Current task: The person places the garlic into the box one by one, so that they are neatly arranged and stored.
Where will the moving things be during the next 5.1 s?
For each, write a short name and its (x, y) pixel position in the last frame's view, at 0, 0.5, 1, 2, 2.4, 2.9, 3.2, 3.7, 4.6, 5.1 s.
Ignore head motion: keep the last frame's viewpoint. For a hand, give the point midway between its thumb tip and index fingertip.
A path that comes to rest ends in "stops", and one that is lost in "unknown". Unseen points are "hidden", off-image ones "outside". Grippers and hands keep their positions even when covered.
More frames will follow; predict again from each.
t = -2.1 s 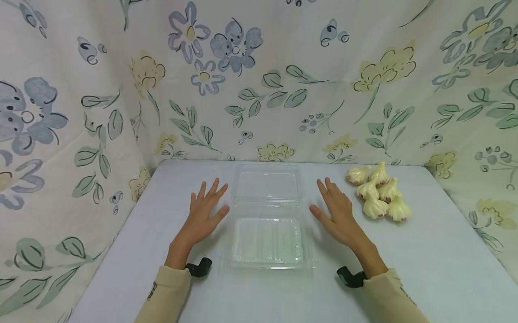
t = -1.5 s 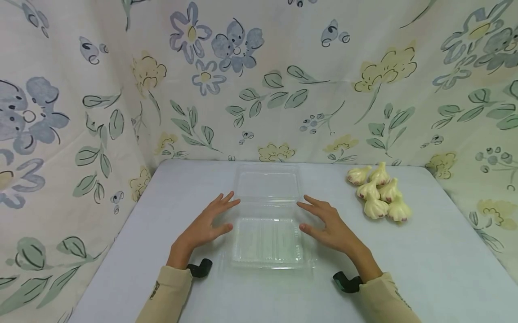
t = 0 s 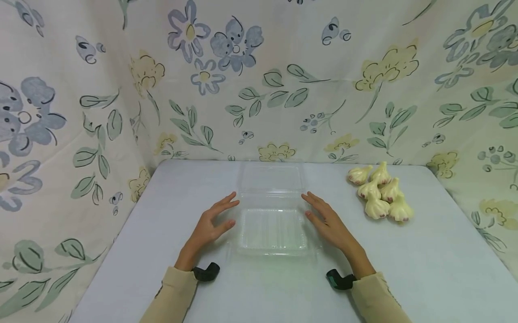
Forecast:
garlic bulb: (401, 210) (401, 210) (401, 210) (401, 210) (401, 210) (401, 209) (401, 209) (402, 209) (401, 200) (387, 197)
right hand: (304, 205) (306, 204) (328, 203) (405, 202) (403, 205) (403, 207) (402, 206) (405, 206) (405, 197) (392, 196)

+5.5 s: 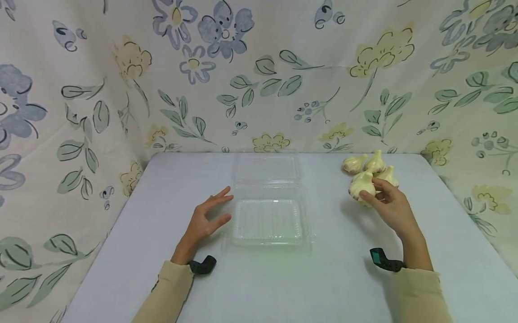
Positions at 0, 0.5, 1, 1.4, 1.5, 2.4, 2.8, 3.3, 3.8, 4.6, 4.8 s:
garlic bulb: (362, 187) (339, 190) (319, 195) (305, 199) (302, 200) (269, 203) (258, 203) (251, 208) (247, 205) stops
right hand: (367, 186) (340, 189) (321, 197) (306, 200) (304, 201) (268, 205) (255, 205) (246, 210) (243, 205) stops

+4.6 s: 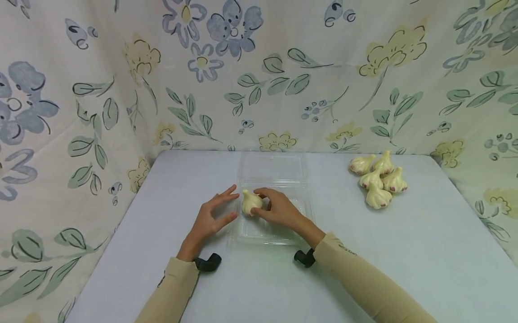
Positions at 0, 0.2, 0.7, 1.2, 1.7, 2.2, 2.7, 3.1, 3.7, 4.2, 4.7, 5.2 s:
garlic bulb: (378, 197) (378, 197) (378, 197) (378, 197) (378, 197) (378, 197) (378, 197) (378, 197) (379, 198) (379, 198) (378, 195) (370, 190)
right hand: (251, 203) (251, 203) (252, 202) (253, 200) (278, 191) (332, 181) (374, 179) (383, 190) (380, 195) (382, 196) (380, 194) (371, 191)

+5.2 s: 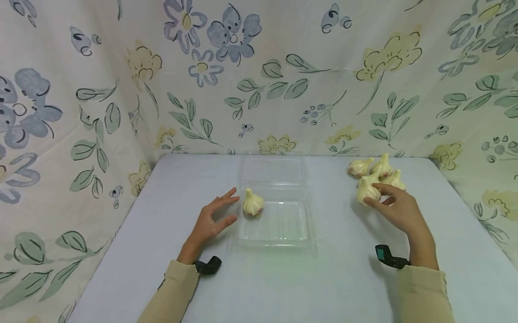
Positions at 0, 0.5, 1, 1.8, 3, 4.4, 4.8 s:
garlic bulb: (367, 191) (355, 188) (349, 187) (334, 186) (307, 198) (271, 219) (259, 225)
right hand: (370, 193) (360, 189) (353, 188) (339, 187) (310, 199) (271, 222) (258, 227)

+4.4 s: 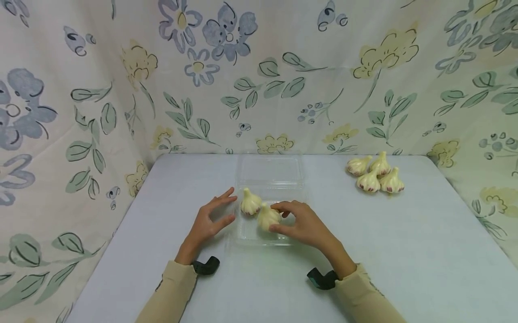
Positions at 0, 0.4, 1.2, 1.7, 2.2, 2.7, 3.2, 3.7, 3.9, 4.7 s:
garlic bulb: (269, 218) (257, 224) (250, 227) stops
right hand: (269, 221) (256, 227) (249, 229) (247, 228) (249, 228) (258, 225) (280, 214) (293, 206) (295, 205) (311, 194)

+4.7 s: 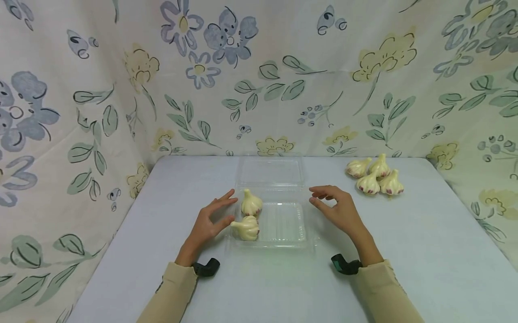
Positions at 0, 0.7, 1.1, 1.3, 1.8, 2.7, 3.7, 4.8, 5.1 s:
garlic bulb: (391, 184) (391, 184) (391, 184) (391, 184) (391, 184) (391, 184) (392, 183) (405, 188) (405, 188)
right hand: (311, 196) (339, 190) (356, 187) (367, 187) (392, 193) (404, 194) (395, 183) (406, 189) (405, 190)

